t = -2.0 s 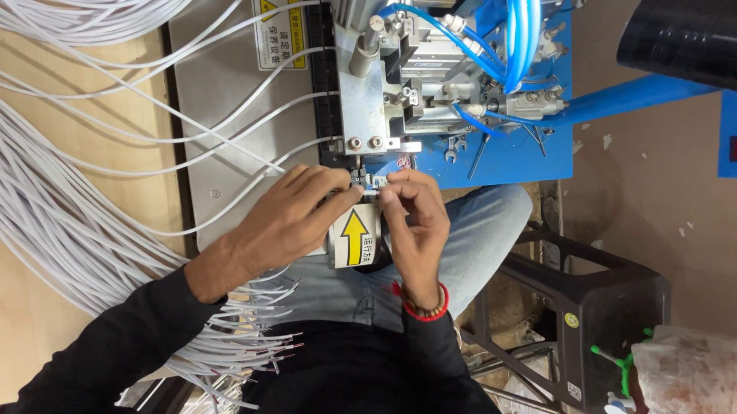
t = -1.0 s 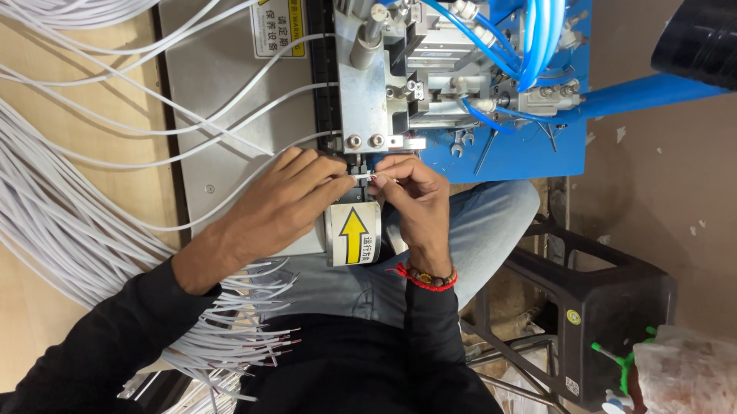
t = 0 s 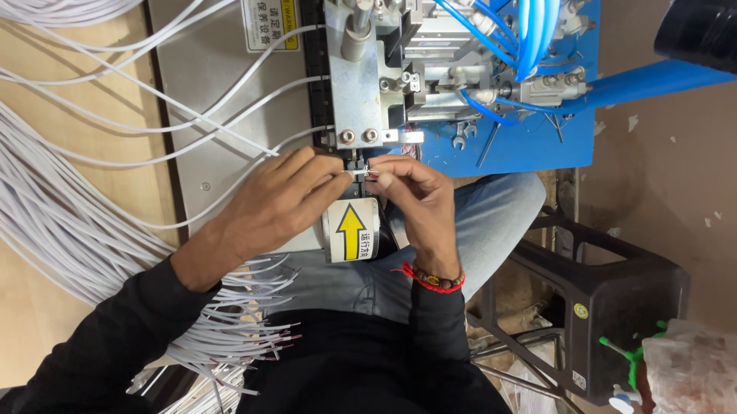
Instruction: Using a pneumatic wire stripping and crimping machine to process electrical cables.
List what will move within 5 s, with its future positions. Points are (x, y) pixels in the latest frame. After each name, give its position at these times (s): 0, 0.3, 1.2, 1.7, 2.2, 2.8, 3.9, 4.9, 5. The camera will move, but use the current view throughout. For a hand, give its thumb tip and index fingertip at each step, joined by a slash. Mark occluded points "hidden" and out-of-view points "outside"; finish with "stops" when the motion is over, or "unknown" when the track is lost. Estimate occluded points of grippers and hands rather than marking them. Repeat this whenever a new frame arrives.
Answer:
white cable: (217, 125) (218, 123) (201, 118) (194, 107) stops
white cable: hidden hidden hidden hidden (228, 160) (228, 178) (233, 177) (223, 180) (223, 180)
left hand: (331, 195)/(344, 173) (330, 195)/(342, 174) (310, 153)/(304, 149) (301, 164)/(302, 158) (335, 185)/(338, 171) (346, 213)/(361, 196) (344, 225)/(363, 208) (339, 213)/(355, 205) (341, 213)/(356, 205)
right hand: (382, 174)/(376, 167) (377, 172)/(373, 163) (344, 244)/(341, 239) (261, 302)/(256, 291) (343, 230)/(341, 216) (438, 203)/(432, 174) (387, 223)/(407, 205) (390, 233)/(388, 217) (389, 234)/(388, 215)

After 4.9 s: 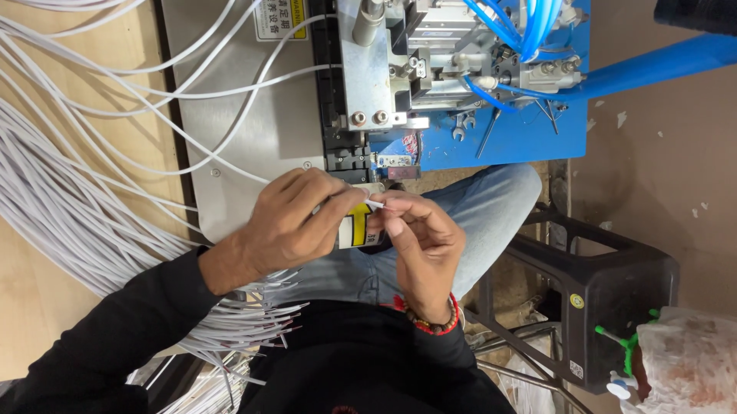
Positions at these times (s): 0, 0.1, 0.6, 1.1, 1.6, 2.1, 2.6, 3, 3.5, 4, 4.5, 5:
white cable: (227, 164) (227, 164) (227, 161) (219, 154) (213, 158) (213, 160) (208, 161) (216, 153) (207, 163) (214, 150) (207, 159) (209, 161)
left hand: (342, 199)/(359, 190) (344, 199)/(360, 189) (344, 207)/(361, 195) (337, 194)/(353, 175) (334, 191)/(352, 167) (333, 200)/(356, 184) (329, 200)/(352, 187) (329, 203)/(353, 180) (318, 192)/(343, 158) (329, 194)/(355, 163) (327, 181)/(353, 155) (330, 184)/(352, 157)
right hand: (393, 218)/(390, 203) (392, 219)/(391, 201) (389, 218)/(388, 204) (378, 204)/(377, 192) (381, 193)/(380, 184) (387, 216)/(383, 204) (388, 224)/(383, 212) (392, 197)/(388, 188) (382, 162)/(379, 156) (388, 181)/(386, 174) (394, 183)/(389, 179) (395, 175)/(392, 170)

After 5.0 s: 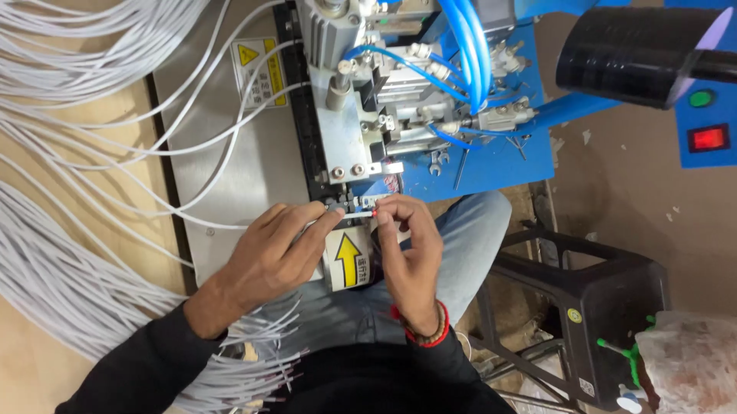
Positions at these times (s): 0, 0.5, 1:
right hand: (377, 219)/(375, 215) (376, 229)/(375, 225) (373, 243)/(371, 239)

